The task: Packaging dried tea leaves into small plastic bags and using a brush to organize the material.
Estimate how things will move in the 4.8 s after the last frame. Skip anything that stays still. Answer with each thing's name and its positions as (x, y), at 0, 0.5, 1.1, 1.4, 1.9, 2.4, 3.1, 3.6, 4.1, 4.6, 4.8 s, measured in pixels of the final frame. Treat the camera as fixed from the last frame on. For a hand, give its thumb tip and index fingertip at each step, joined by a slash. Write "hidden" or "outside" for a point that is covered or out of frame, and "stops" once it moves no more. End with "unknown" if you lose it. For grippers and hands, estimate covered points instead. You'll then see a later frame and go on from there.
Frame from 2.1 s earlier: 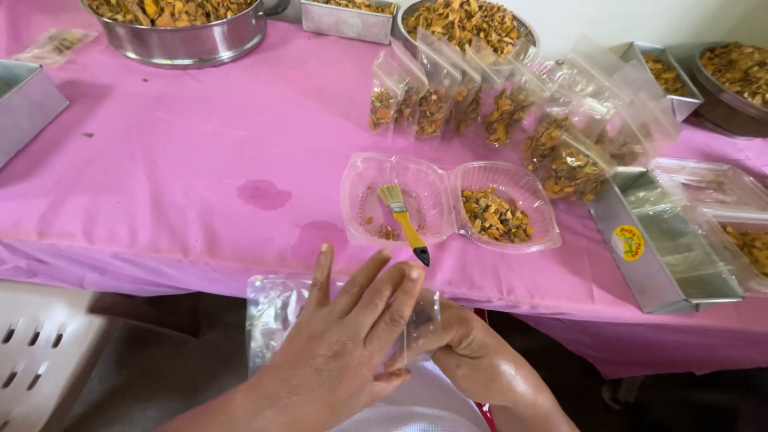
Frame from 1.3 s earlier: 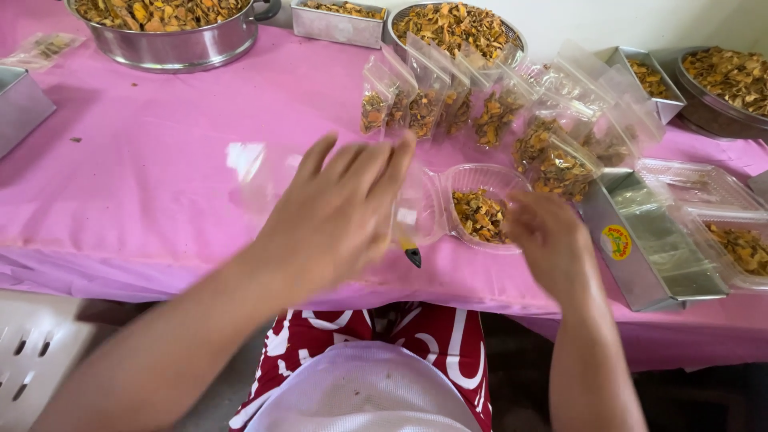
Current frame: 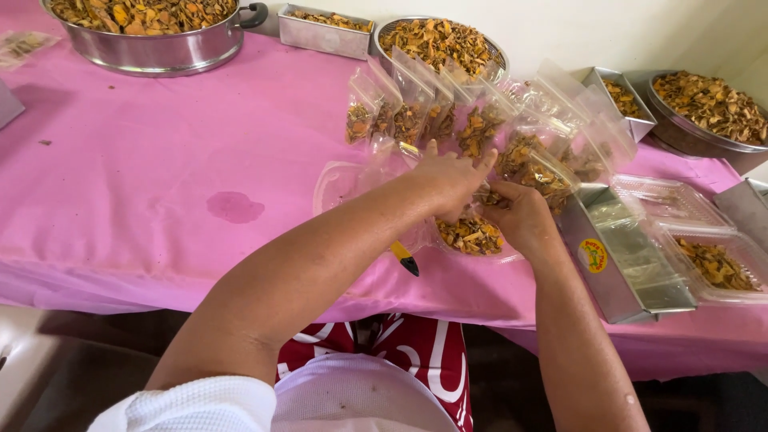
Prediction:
small clear zip bag: (420, 182) (442, 195) (447, 145) (393, 147) (396, 176) (419, 191) (445, 191) (437, 159) (411, 145) (386, 172) (389, 180)
dried orange-brown tea leaves: (485, 198) (481, 193) (414, 183) (395, 175) (372, 166) hidden hidden (410, 182) hidden hidden hidden
left hand: (460, 210)/(490, 153) (470, 228)/(498, 151) (480, 172)/(455, 46) (462, 174)/(466, 93) (428, 208)/(467, 135) (455, 209)/(493, 146) (465, 200)/(484, 108) (467, 159)/(423, 52) (477, 163)/(492, 89) (432, 198)/(473, 118) (420, 199)/(474, 135)
right hand: (471, 210)/(474, 186) (489, 193)/(497, 179) (495, 201)/(490, 191) (479, 240)/(461, 227) (479, 217)/(473, 196) (475, 195)/(486, 176) (496, 160)/(486, 152) (521, 163)/(510, 151) (446, 238)/(436, 213) (460, 223)/(447, 211) (475, 213)/(476, 186)

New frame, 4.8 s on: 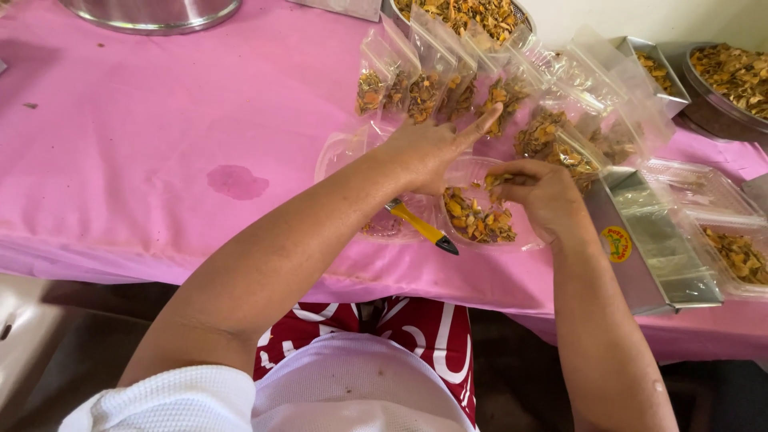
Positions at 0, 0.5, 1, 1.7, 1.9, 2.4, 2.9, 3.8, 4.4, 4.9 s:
small clear zip bag: (402, 158) (435, 170) (435, 176) (481, 151) (480, 166) (478, 202) (493, 174) (482, 159) (449, 147) (451, 170)
dried orange-brown tea leaves: hidden hidden hidden (468, 179) (466, 185) (439, 216) (450, 211) (461, 203) (434, 182) (426, 215)
left hand: (434, 181)/(499, 111) (471, 184)/(530, 104) (471, 193)/(534, 118) (527, 159)/(488, 7) (530, 160)/(514, 23) (533, 201)/(547, 80) (486, 190)/(537, 199) (466, 191)/(499, 165) (393, 212)/(473, 144) (399, 231)/(473, 166)
right hand: (492, 196)/(495, 168) (513, 168)/(526, 152) (504, 183)/(514, 160) (519, 166)/(534, 111) (552, 173)/(567, 166) (522, 222)/(471, 216) (540, 174)/(496, 190) (513, 169)/(493, 182) (488, 133)/(472, 146) (487, 150)/(443, 140)

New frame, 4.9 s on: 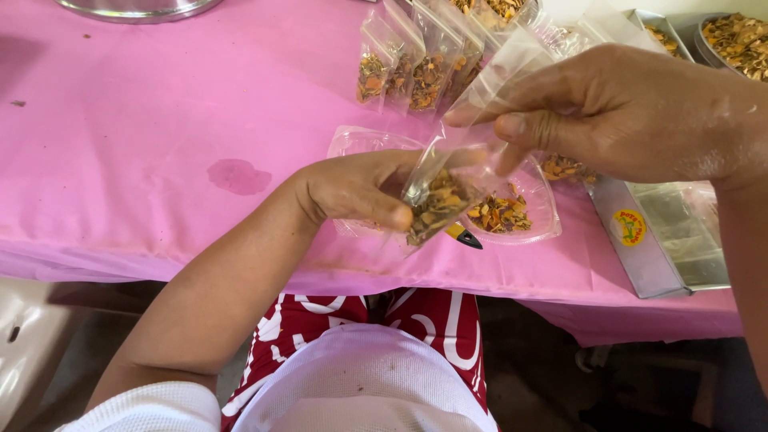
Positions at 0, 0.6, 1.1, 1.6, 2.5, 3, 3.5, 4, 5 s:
small clear zip bag: (462, 156) (448, 137) (452, 145) (443, 148) (400, 144) (402, 147) (422, 153) (459, 158) (439, 93)
dried orange-brown tea leaves: (437, 204) (387, 183) (394, 182) (386, 182) (362, 134) (369, 139) (391, 145) (398, 145) (418, 142)
left hand: (410, 223)/(484, 150) (478, 186)/(490, 72) (498, 190)/(499, 70) (476, 176)/(490, 88) (448, 189)/(465, 122) (447, 192)/(460, 134) (472, 181)/(481, 128) (493, 180)/(498, 119) (477, 114)/(466, 23)
right hand: (502, 134)/(453, 124) (475, 156)/(459, 167) (519, 153)/(483, 149) (529, 158)/(516, 142) (478, 221)/(459, 193) (483, 204)/(478, 185) (507, 153)/(508, 138) (532, 139)/(535, 107) (499, 215)/(478, 200)

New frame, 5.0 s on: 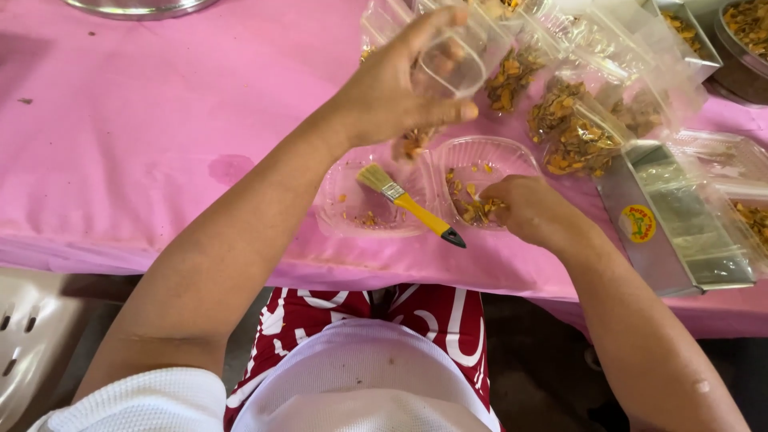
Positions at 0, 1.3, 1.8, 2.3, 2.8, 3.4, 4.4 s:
small clear zip bag: (434, 90) (407, 161) (420, 158) (428, 155) (455, 93) (424, 69) (442, 113)
dried orange-brown tea leaves: (414, 140) (367, 149) (378, 152) (390, 152) (442, 141) (426, 106) hidden
left hand: (473, 111)/(463, 15) (451, 208)/(468, 135) (468, 198)/(473, 131) (483, 197)/(482, 129) (491, 97)/(483, 15) (442, 35)/outside (478, 179)/(487, 72)
right hand: (502, 214)/(481, 198) (503, 196)/(490, 188) (505, 151)/(514, 134) (498, 157)/(513, 120) (522, 159)/(511, 131) (467, 212)/(457, 164) (475, 204)/(461, 201)

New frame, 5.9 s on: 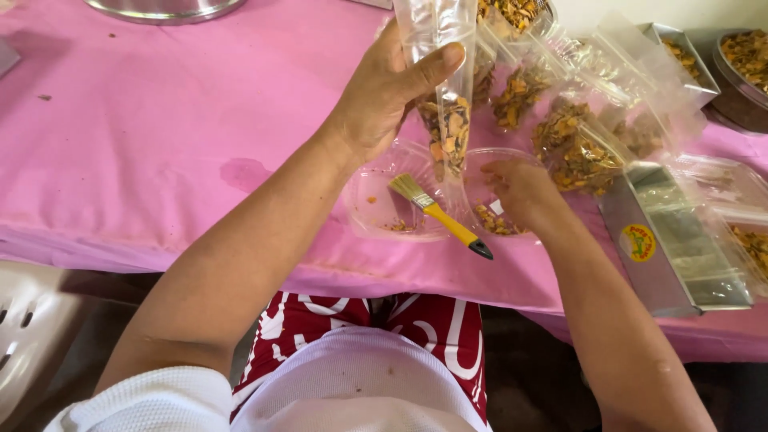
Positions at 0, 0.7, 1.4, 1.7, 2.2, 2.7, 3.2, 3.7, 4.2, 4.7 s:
small clear zip bag: (444, 90) (460, 102) (472, 98) (473, 102) (477, 105) (485, 123) (486, 124) (464, 138) (441, 154) (448, 168)
dried orange-brown tea leaves: (448, 132) (439, 150) (446, 138) (451, 136) (458, 130) hidden hidden hidden (388, 146) (405, 159)
left hand: (452, 55)/outside (503, 112)/(470, 7) (512, 135)/(485, 30) (514, 141)/(489, 37) (515, 149)/(493, 41) (513, 169)/(512, 57) (505, 169)/(508, 69) (497, 188)/(507, 88) (479, 193)/(493, 117) (495, 209)/(508, 133)
right hand: (496, 180)/(483, 169) (494, 183)/(479, 169) (485, 197)/(499, 190) (479, 191)/(464, 181) (527, 193)/(514, 176) (486, 233)/(472, 226) (495, 234)/(472, 221) (501, 232)/(486, 234) (501, 239)/(494, 236) (519, 161)/(529, 139)

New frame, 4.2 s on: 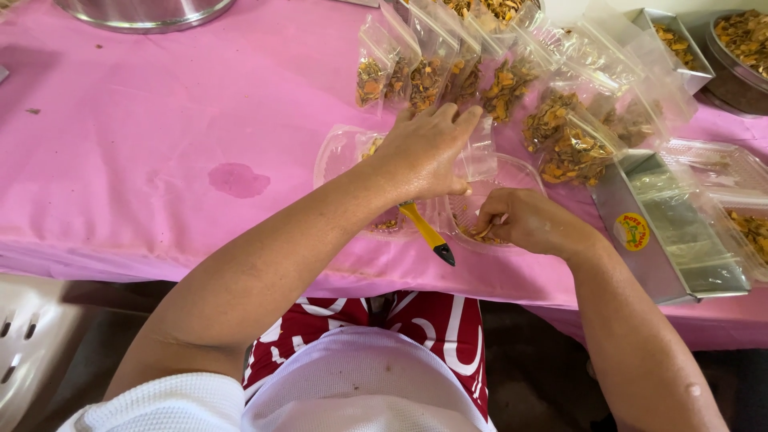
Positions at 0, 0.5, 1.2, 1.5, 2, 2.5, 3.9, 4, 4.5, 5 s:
small clear zip bag: (426, 154) (435, 167) (426, 92) (418, 114) (440, 103) (441, 133) (394, 166) (394, 165) (397, 172) (401, 198)
clear plastic clamshell container: (434, 190) (434, 190) (462, 212) (435, 187) (428, 188) (411, 185) (420, 201) stops
dried orange-brown tea leaves: (373, 148) (391, 159) (424, 136) (410, 138) (427, 117) (420, 149) hidden hidden hidden (342, 183)
left hand: (466, 191)/(477, 114) (482, 206)/(493, 130) (460, 81)/(430, 13) (461, 118)/(408, 34) (479, 133)/(442, 28) (466, 180)/(454, 72) (438, 207)/(422, 99) (438, 209)/(424, 102) (438, 210)/(425, 111) (467, 248)/(453, 130)
right hand: (492, 237)/(484, 234) (505, 157)/(514, 135) (497, 230)/(499, 189) (469, 214)/(461, 201) (463, 216)/(449, 210) (503, 222)/(480, 203) (509, 251)/(504, 232) (508, 246)/(506, 234) (529, 237)/(514, 239) (473, 245)/(482, 244)

